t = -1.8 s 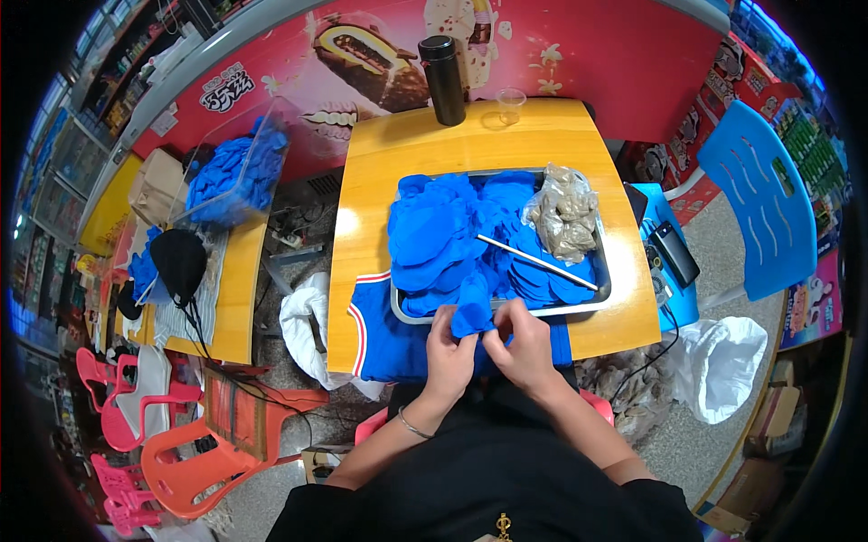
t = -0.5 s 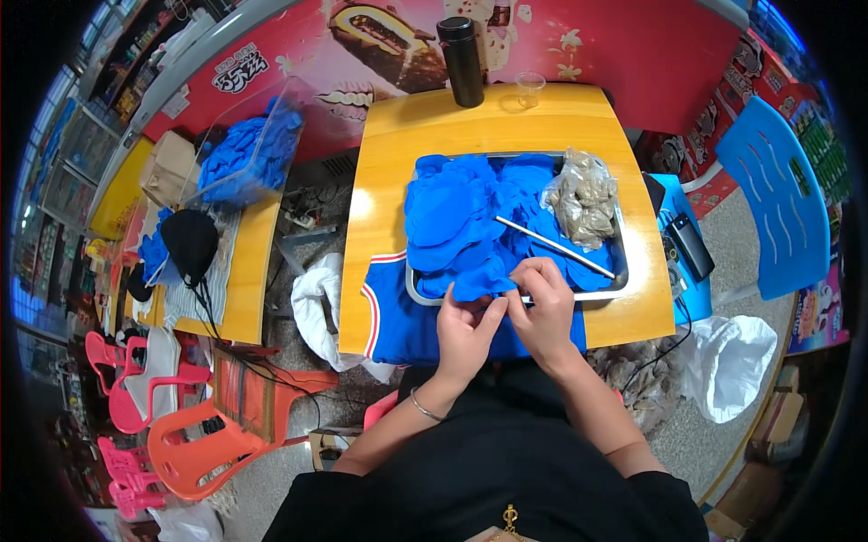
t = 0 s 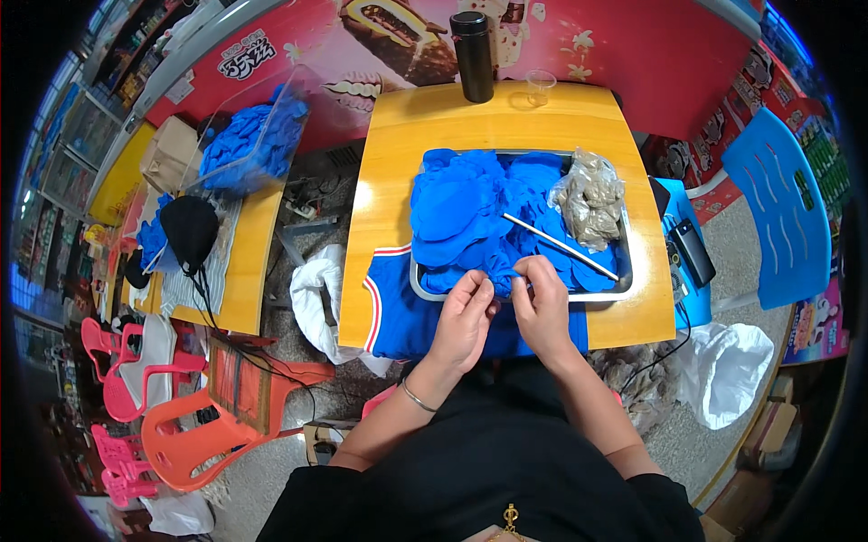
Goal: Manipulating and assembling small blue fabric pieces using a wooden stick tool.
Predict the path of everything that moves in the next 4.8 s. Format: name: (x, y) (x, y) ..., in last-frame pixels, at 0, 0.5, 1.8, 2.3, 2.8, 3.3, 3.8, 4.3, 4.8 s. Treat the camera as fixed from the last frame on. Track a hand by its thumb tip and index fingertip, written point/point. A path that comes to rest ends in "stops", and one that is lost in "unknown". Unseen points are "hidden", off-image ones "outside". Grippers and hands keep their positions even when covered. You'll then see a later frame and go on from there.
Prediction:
small blue fabric piece: (500, 278) (487, 266) (493, 285) (503, 287) (493, 283) (509, 295) (495, 297) (490, 290) (501, 294)
left hand: (491, 279)/(492, 277) (494, 277)/(483, 267) (499, 304)/(491, 308) (509, 303)/(501, 289) (498, 289)/(490, 283) (502, 285)/(507, 281) (501, 286)/(492, 280) (487, 285)/(484, 273) (499, 298)/(498, 288)
right hand: (519, 275)/(521, 268) (503, 283)/(505, 280) (517, 285)/(517, 281) (520, 284)/(520, 281) (511, 287)/(513, 284) (521, 272)/(523, 272) (509, 296)/(513, 292) (504, 292)/(508, 283) (511, 277)/(513, 270)

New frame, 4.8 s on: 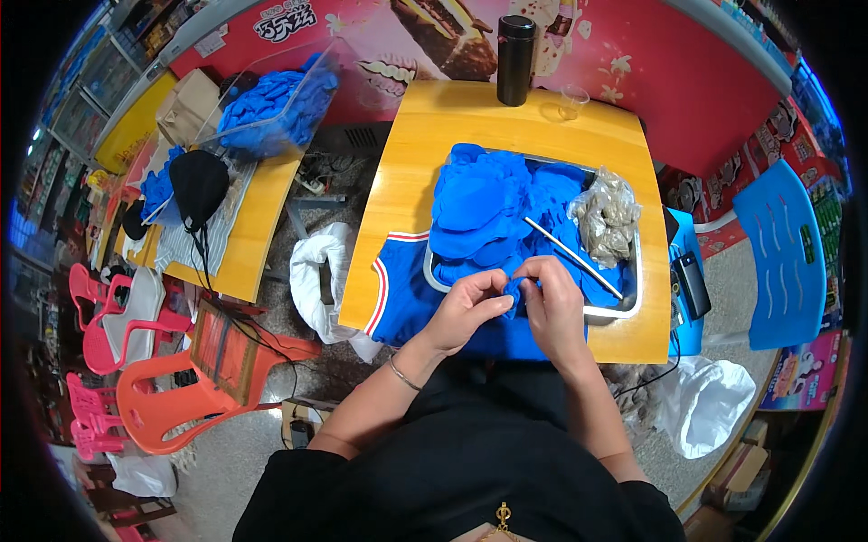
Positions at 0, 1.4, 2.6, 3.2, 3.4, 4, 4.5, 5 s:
small blue fabric piece: (515, 294) (518, 319) (522, 285) (530, 298) (532, 304) (528, 301) (531, 294) (500, 287)
left hand: (513, 298)/(513, 287) (513, 316)/(525, 317) (510, 284)/(529, 281) (529, 326)/(518, 317) (531, 336)/(521, 327) (531, 335)/(527, 329) (523, 310)/(531, 326) (527, 326)/(529, 298)
right hand: (527, 278)/(530, 272) (526, 288)/(530, 273) (529, 292)/(539, 280) (544, 269)/(551, 275) (535, 271)/(542, 274) (533, 267)/(542, 269) (529, 264)/(533, 263) (536, 283)/(534, 262)

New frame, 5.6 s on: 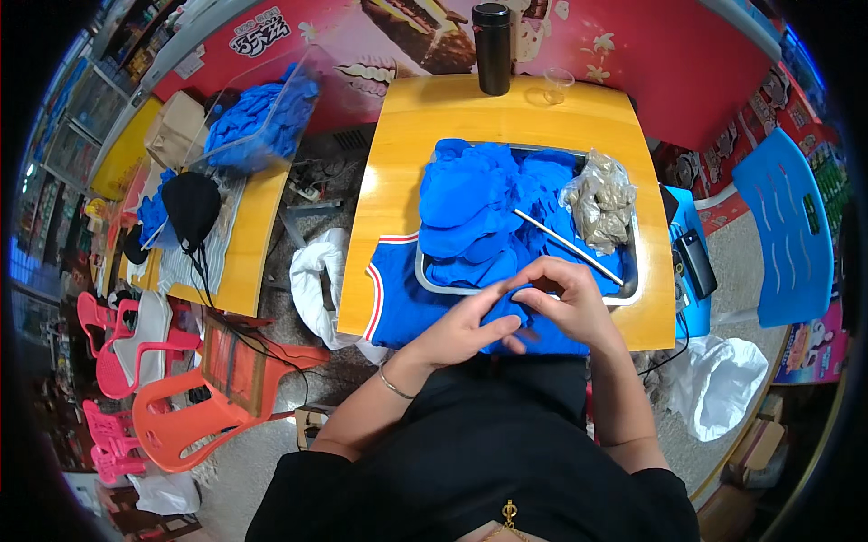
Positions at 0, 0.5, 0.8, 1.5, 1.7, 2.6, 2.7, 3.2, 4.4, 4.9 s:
small blue fabric piece: (506, 312) (469, 288) (440, 273) (447, 276) (466, 284) (466, 292) (464, 293) (464, 305) (471, 304) (467, 324)
wooden stick: (568, 247) (564, 236) (528, 288) (521, 305) (521, 314) (513, 311) (510, 314) (507, 330) (512, 315) (507, 338)
left hand: (519, 312)/(530, 278) (460, 269)/(485, 238) (413, 244)/(453, 220) (434, 252)/(464, 229) (451, 265)/(487, 250) (461, 283)/(475, 262) (471, 285)/(479, 262) (475, 293)/(478, 267) (483, 288)/(488, 265) (474, 312)/(483, 278)
right hand: (526, 290)/(524, 278) (592, 251)/(591, 241) (580, 297)/(573, 281) (566, 315)/(556, 298) (555, 320)/(545, 304) (528, 325)/(524, 310) (524, 329)/(520, 314) (515, 343)/(504, 323) (529, 325)/(515, 305) (514, 347)/(504, 325)

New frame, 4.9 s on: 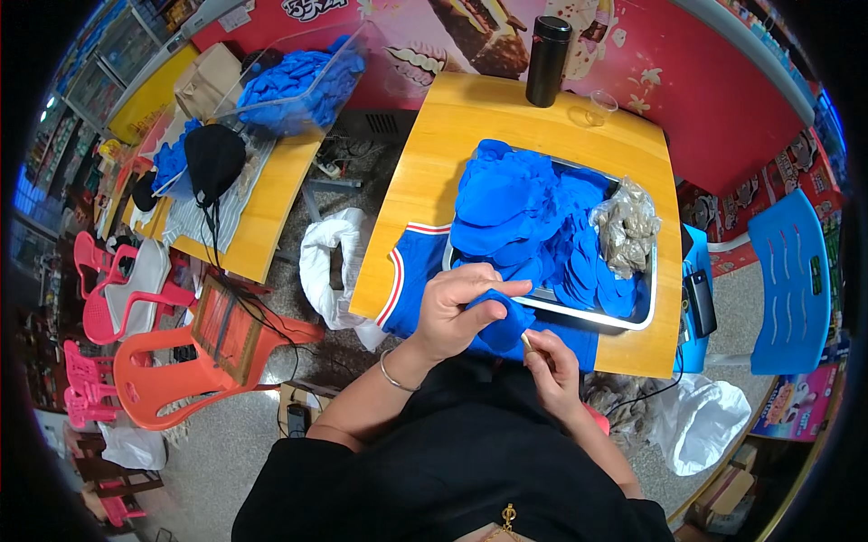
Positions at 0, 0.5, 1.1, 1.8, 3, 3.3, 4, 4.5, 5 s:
small blue fabric piece: (503, 321) (501, 324) (493, 326) (497, 344) (526, 298) (512, 288) (512, 312) (503, 315) (517, 325)
wooden stick: (526, 341) (530, 336) (527, 324) (536, 345) (541, 329) (537, 325) (532, 340) (532, 325) (535, 328)
left hand: (514, 310)/(524, 278) (519, 313)/(527, 288) (522, 295)/(532, 292) (522, 305)/(543, 297) (511, 305)/(496, 298) (518, 298)/(520, 262) (527, 309)/(535, 285) (493, 303)/(534, 286) (517, 316)/(545, 304)
right hand: (529, 352)/(526, 328) (535, 350)/(533, 328) (556, 337)/(541, 317) (568, 351)/(551, 336) (554, 344)/(532, 333) (552, 340)/(535, 325) (542, 344)/(528, 329) (549, 333)/(544, 317) (541, 352)/(524, 337)

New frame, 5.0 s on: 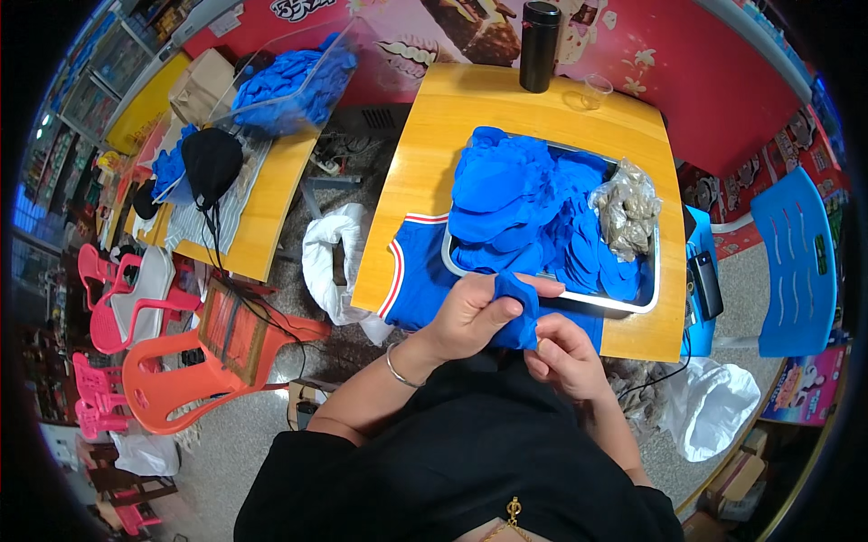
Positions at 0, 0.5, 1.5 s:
left hand: (516, 299)/(545, 287) (518, 281)/(536, 273) (525, 312)/(547, 290)
right hand: (544, 337)/(526, 322) (553, 324)/(547, 309) (545, 336)/(537, 318)

